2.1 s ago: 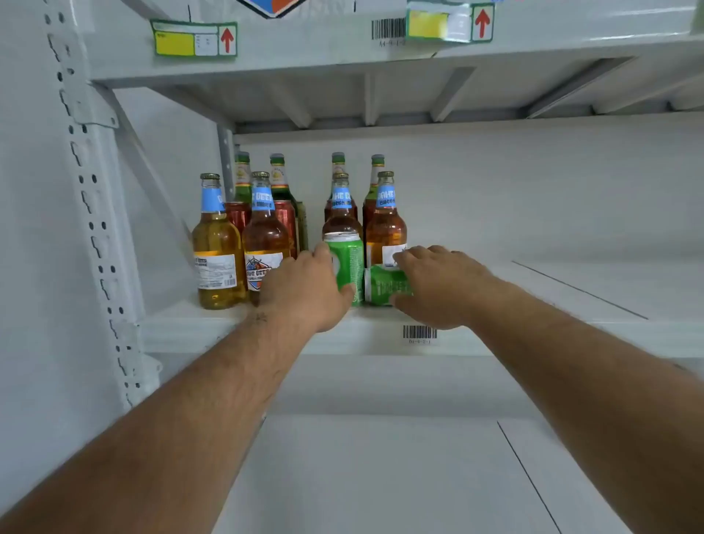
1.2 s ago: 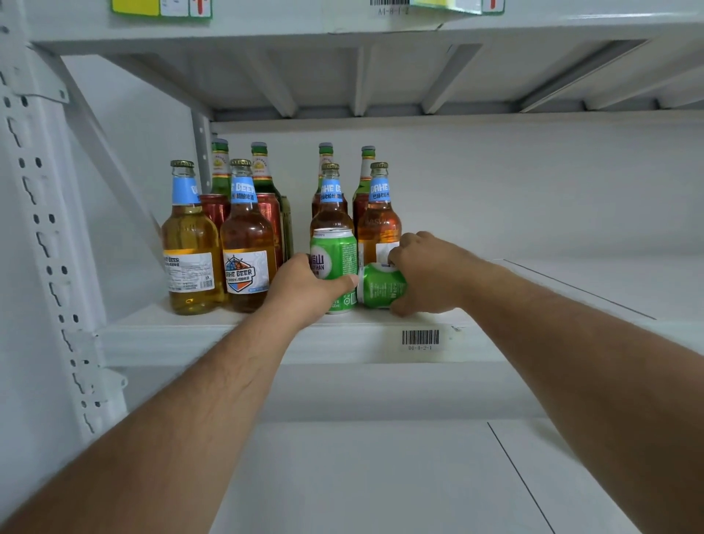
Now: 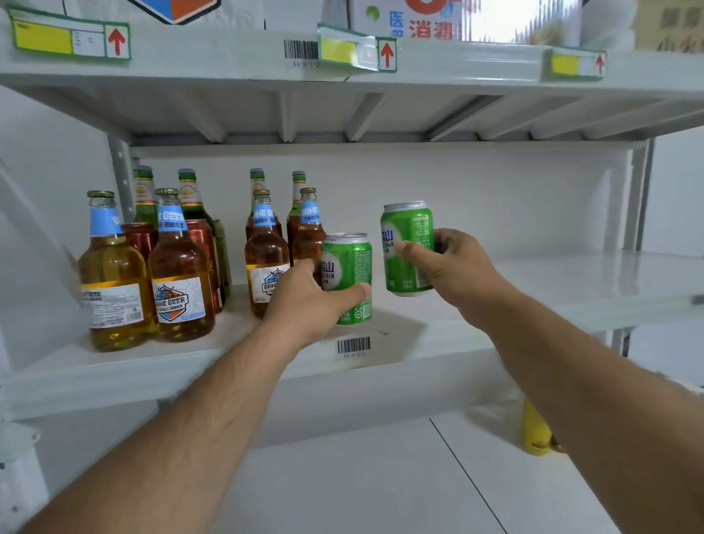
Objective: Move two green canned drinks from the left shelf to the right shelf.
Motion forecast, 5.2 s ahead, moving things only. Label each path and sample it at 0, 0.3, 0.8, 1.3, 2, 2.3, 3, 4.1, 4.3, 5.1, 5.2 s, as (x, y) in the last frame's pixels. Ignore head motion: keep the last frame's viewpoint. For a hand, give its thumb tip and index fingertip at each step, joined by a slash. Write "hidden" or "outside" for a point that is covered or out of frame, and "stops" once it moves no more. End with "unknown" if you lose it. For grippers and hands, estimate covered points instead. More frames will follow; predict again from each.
green drink can: (347, 277) (417, 270) (618, 267) outside (693, 228) (676, 224) (655, 214) (641, 227) (644, 229) (653, 229) (656, 230)
green drink can: (408, 248) (490, 241) outside outside outside outside (684, 211) (641, 232) (644, 231) (669, 227) (669, 227)
left hand: (366, 289)/(347, 271) (439, 281)/(409, 265) (654, 278)/(602, 264) outside outside/(692, 229) (697, 230)/(673, 225) (672, 220)/(652, 216) (655, 232)/(634, 228) (657, 234)/(636, 229) (668, 234)/(646, 230) (672, 235)/(648, 232)
right hand: (396, 244)/(402, 249) (478, 237)/(479, 242) outside/(699, 233) outside outside outside (674, 210)/(671, 211) (631, 235)/(628, 234) (634, 233)/(629, 235) (682, 241)/(682, 240) (687, 242)/(696, 238)

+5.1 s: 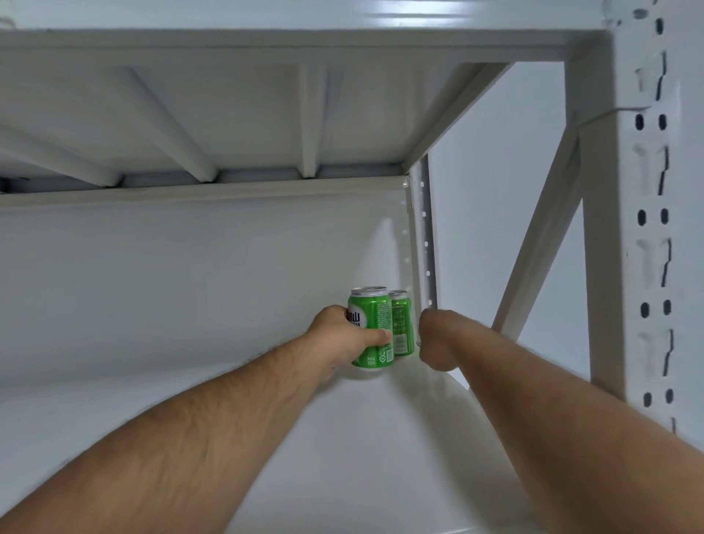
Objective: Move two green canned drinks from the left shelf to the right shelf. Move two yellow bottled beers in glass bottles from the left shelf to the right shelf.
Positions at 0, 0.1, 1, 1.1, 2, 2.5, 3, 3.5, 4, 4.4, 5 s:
green drink can: (371, 327) (380, 329) (397, 335) (391, 343) stops
left hand: (391, 339)/(375, 327) (401, 340)/(383, 328) (411, 346)/(376, 328) (395, 345)/(356, 318) outside unknown
right hand: (431, 350)/(432, 347) (436, 351)/(439, 349) (436, 369)/(434, 361) (438, 369)/(436, 363) outside unknown

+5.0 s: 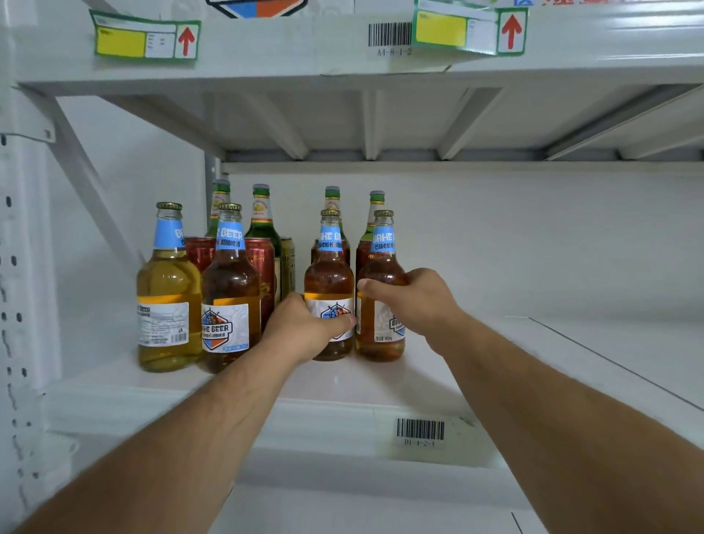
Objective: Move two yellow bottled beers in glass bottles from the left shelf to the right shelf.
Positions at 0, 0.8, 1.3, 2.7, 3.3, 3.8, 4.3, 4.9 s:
yellow beer bottle with blue neck label: (329, 293) (366, 282) (527, 292) outside outside outside outside outside
yellow beer bottle with blue neck label: (382, 293) (448, 264) (639, 266) outside outside outside outside outside
left hand: (353, 318)/(325, 304) (395, 316)/(372, 301) (567, 330)/(514, 308) outside outside outside outside outside
right hand: (362, 281)/(380, 288) (430, 244)/(458, 247) (632, 239)/(658, 242) outside outside outside outside outside

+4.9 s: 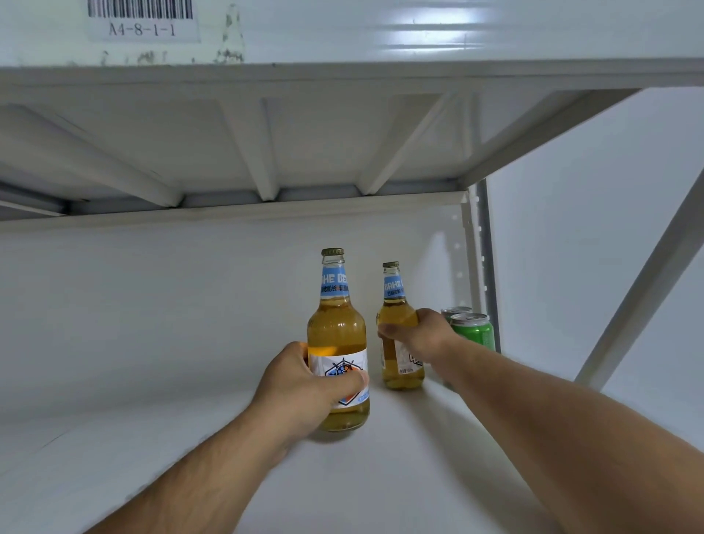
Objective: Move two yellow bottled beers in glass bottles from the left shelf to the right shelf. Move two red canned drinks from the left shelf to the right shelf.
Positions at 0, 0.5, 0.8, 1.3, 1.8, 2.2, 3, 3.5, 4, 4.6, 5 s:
yellow beer bottle with blue neck label: (337, 350) (338, 352) (340, 353) (373, 336) (408, 341) (406, 340) (405, 331) stops
yellow beer bottle with blue neck label: (398, 334) (396, 330) (397, 330) (379, 310) stops
left hand: (370, 379)/(339, 358) (368, 378)/(340, 357) (375, 383)/(345, 364) (404, 361)/(374, 345) (435, 365)/(403, 349) (429, 366)/(401, 350) (422, 377)/(366, 344) (279, 429)/(248, 363) unknown
right hand: (380, 325)/(395, 324) (378, 322)/(389, 326) (385, 321)/(403, 323) (418, 308)/(433, 310) (442, 330)/(453, 309) (441, 346)/(452, 353) (433, 354)/(436, 331) (304, 418)/(324, 371) unknown

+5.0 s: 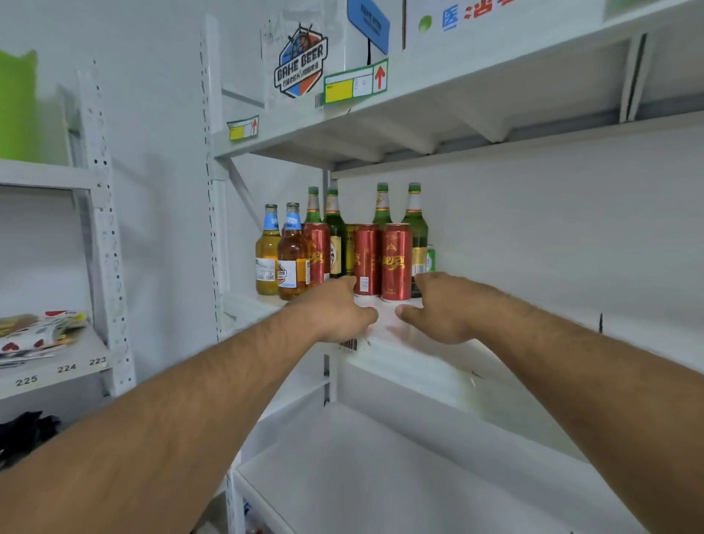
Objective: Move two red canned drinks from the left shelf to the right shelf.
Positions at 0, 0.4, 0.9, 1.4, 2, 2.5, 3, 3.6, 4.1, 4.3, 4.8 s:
tall red drink can: (367, 260) (367, 260) (367, 260) (367, 260) (366, 259) (365, 258) (384, 260) (504, 273) outside outside outside
tall red drink can: (396, 262) (396, 262) (396, 262) (396, 262) (395, 262) (405, 252) (441, 249) (654, 267) hidden hidden hidden
left hand: (376, 306)/(359, 274) (362, 290)/(353, 266) (349, 289)/(351, 275) (364, 269)/(356, 258) (376, 269)/(369, 260) (374, 263)/(367, 253) (390, 273)/(388, 258) (525, 293)/(510, 271) outside outside outside
right hand: (393, 306)/(411, 283) (384, 291)/(402, 272) (364, 286)/(390, 272) (370, 251)/(402, 251) (372, 241)/(388, 243) (382, 225)/(405, 231) (405, 213)/(436, 219) (586, 200)/(643, 215) unknown

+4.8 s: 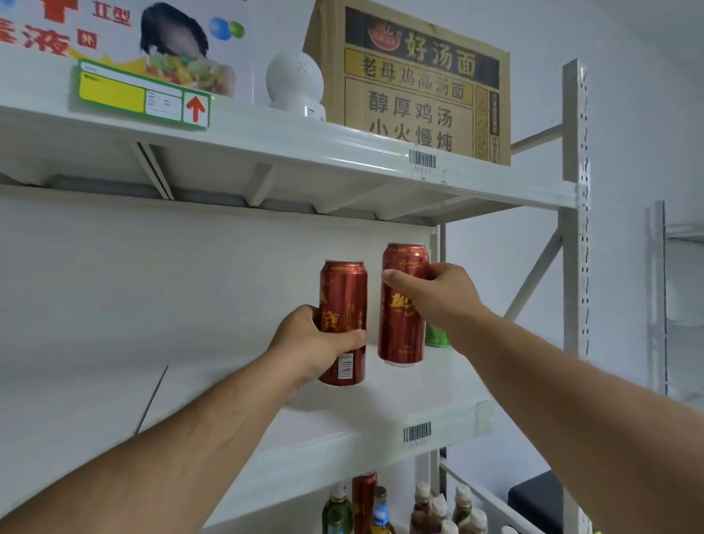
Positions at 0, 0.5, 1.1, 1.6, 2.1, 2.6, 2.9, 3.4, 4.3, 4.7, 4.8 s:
tall red drink can: (343, 323) (350, 307) (347, 302) (337, 313) (341, 318) (341, 319) (343, 321) (371, 314) (376, 319) stops
tall red drink can: (404, 305) (398, 295) (377, 297) (364, 309) (363, 314) (365, 313) (375, 312) (375, 312) hidden hidden hidden
left hand: (365, 333)/(340, 319) (371, 316)/(349, 307) (367, 308)/(349, 301) (354, 319)/(339, 312) (359, 324)/(341, 315) (360, 327)/(342, 318) (361, 331)/(344, 320) (389, 323)/(371, 313) (393, 328)/(374, 319) (392, 327)/(373, 319) (390, 326)/(363, 317)
right hand: (384, 272)/(401, 278) (384, 269)/(394, 274) (367, 280)/(371, 281) (353, 293)/(360, 295) (353, 298)/(360, 300) (357, 308)/(363, 305) (363, 308)/(369, 305) (399, 318)/(399, 308) (405, 338)/(396, 322) stops

